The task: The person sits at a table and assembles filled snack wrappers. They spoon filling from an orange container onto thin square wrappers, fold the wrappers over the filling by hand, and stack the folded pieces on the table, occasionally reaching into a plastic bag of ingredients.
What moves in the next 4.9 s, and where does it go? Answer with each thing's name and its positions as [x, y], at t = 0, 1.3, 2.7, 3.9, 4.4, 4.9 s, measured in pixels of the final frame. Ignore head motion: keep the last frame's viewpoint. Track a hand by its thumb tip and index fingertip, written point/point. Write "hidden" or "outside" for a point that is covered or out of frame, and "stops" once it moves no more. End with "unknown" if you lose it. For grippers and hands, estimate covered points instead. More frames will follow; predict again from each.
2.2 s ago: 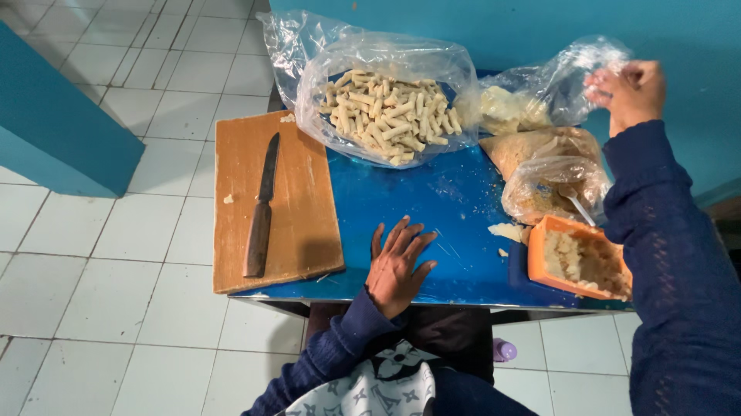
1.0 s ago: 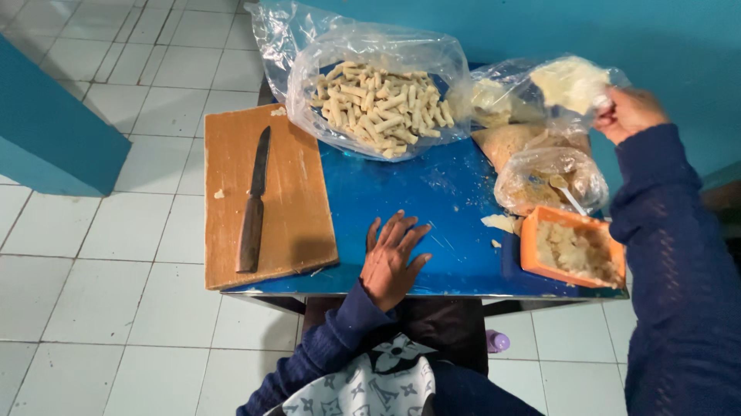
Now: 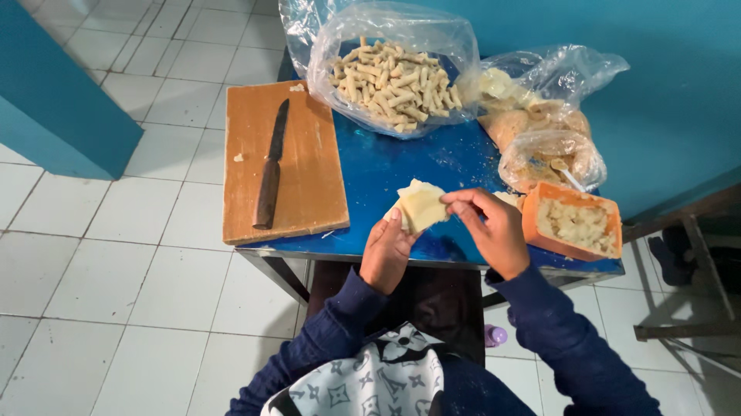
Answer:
thick stack of square yellow wrappers: [420, 206] [458, 193] [452, 217] [478, 198] [380, 160] [322, 183]
small stack of square yellow wrappers: hidden [410, 210] [406, 206] [410, 215] [408, 243] [405, 242]
left hand: [395, 207]/[419, 193] [384, 210]/[410, 192] [396, 211]/[414, 181] [403, 215]/[399, 202] [403, 251]/[389, 227] [397, 250]/[387, 236]
right hand: [452, 204]/[445, 196] [494, 187]/[477, 174] [463, 221]/[458, 202] [483, 206]/[484, 182] [382, 162]/[377, 143] [337, 165]/[335, 137]

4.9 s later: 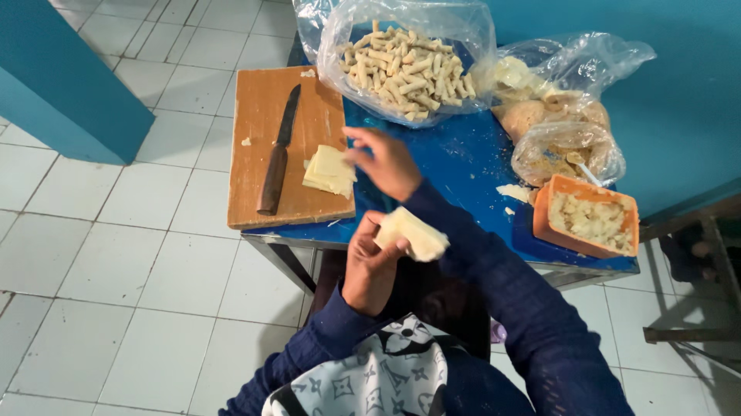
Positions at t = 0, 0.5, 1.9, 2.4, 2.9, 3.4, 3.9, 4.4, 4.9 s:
small stack of square yellow wrappers: [412, 233] [417, 192] [411, 200] [409, 210] [408, 212] [410, 212] [410, 214] [416, 216] [418, 217]
left hand: [404, 242]/[394, 227] [416, 208]/[397, 188] [397, 202]/[397, 202] [408, 209]/[409, 208] [415, 214]/[412, 206] [428, 219]/[419, 206] [419, 219]/[413, 216] [428, 212]/[417, 216] [429, 210]/[425, 213]
right hand: [345, 154]/[344, 126] [429, 201]/[433, 194] [426, 212]/[420, 200] [432, 210]/[427, 205] [426, 214]/[425, 210] [432, 217]/[429, 216] [425, 222]/[430, 215] [439, 216]/[434, 213] [440, 214]/[434, 213]

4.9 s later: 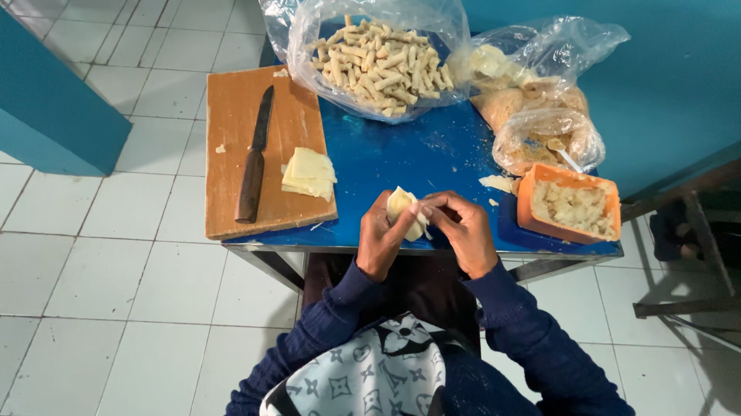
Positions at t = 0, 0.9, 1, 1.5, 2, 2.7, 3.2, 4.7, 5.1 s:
small stack of square yellow wrappers: [404, 213] [384, 211] [384, 211] [392, 206] [389, 215] [396, 204] [403, 219] [403, 218] [388, 218]
thin square wrapper: hidden hidden hidden hidden hidden hidden hidden [433, 197] [421, 183]
left hand: [415, 205]/[412, 208] [379, 202]/[380, 200] [378, 202]/[379, 198] [399, 198]/[399, 202] [375, 204]/[390, 205] [379, 208]/[397, 189] [402, 213]/[402, 215] [382, 210]/[386, 216] [384, 218]/[368, 219]
right hand: [426, 209]/[420, 208] [424, 166]/[420, 158] [414, 182]/[409, 166] [410, 216]/[417, 203] [423, 176]/[420, 172] [404, 219]/[408, 206] [424, 214]/[422, 216] [451, 188]/[447, 186] [428, 188]/[429, 186]

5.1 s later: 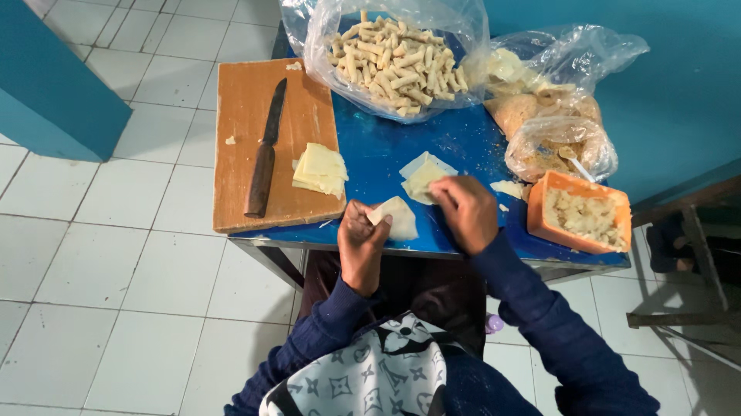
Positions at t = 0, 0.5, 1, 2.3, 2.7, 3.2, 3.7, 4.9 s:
small stack of square yellow wrappers: [394, 218] [411, 218] [427, 202] hidden hidden hidden hidden hidden
small stack of square yellow wrappers: hidden hidden hidden [419, 191] [407, 200] [412, 214] [395, 218] [404, 228]
left hand: [390, 218]/[374, 218] [405, 214]/[395, 186] [417, 203]/[405, 164] [410, 212]/[400, 193] [402, 213]/[412, 207] [403, 215]/[410, 217] [382, 217]/[392, 218] [396, 226]/[397, 230]
right hand: [435, 190]/[436, 188] [435, 211]/[430, 208] [434, 195]/[443, 185] [431, 182]/[413, 184] [416, 216]/[421, 203] [431, 212]/[427, 212] [470, 184]/[470, 183] [448, 211]/[443, 210]

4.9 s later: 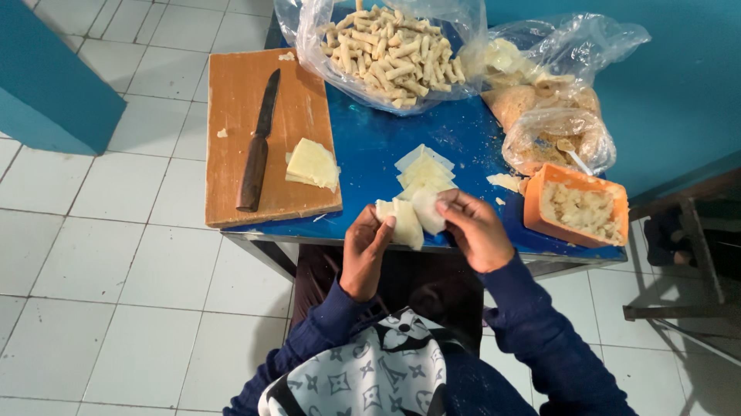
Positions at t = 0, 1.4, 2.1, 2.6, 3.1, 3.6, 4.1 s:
small stack of square yellow wrappers: [401, 222] [395, 222] [367, 220] [422, 230] [428, 231] stops
left hand: [392, 220]/[393, 224] [383, 225]/[381, 228] [372, 223]/[353, 204] [414, 233]/[409, 203] [416, 232]/[411, 203] [428, 256]/[431, 229] [420, 255]/[430, 229]
right hand: [444, 205]/[440, 203] [467, 198]/[466, 193] [426, 241]/[423, 230] [441, 225]/[446, 223] [438, 225]/[446, 221] [435, 224]/[447, 202] [567, 249]/[582, 226]

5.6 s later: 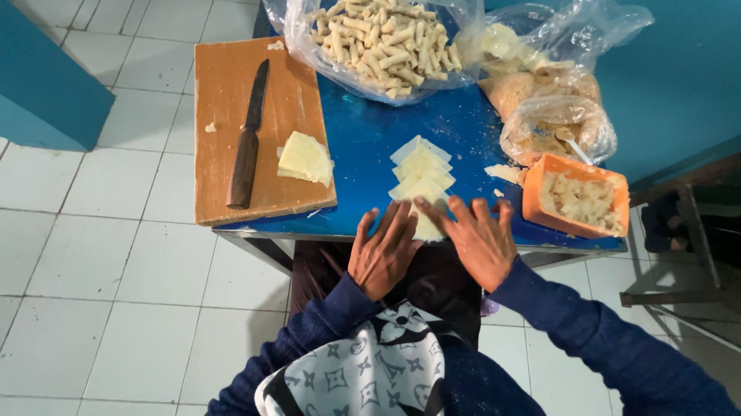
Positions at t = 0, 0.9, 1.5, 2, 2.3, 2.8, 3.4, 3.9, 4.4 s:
left hand: [418, 242]/[413, 214] [435, 246]/[415, 218] [435, 245]/[417, 214] [435, 245]/[417, 212] [434, 247]/[418, 214] [434, 245]/[417, 214] [421, 248]/[412, 217] [412, 251]/[411, 213] [411, 260]/[410, 220]
right hand: [461, 221]/[418, 198] [455, 190]/[418, 166] [465, 171]/[416, 153] [468, 144]/[425, 119] [466, 192]/[420, 169] [451, 151]/[421, 131] [454, 190]/[418, 167] [579, 240]/[562, 186] [488, 244]/[450, 217]

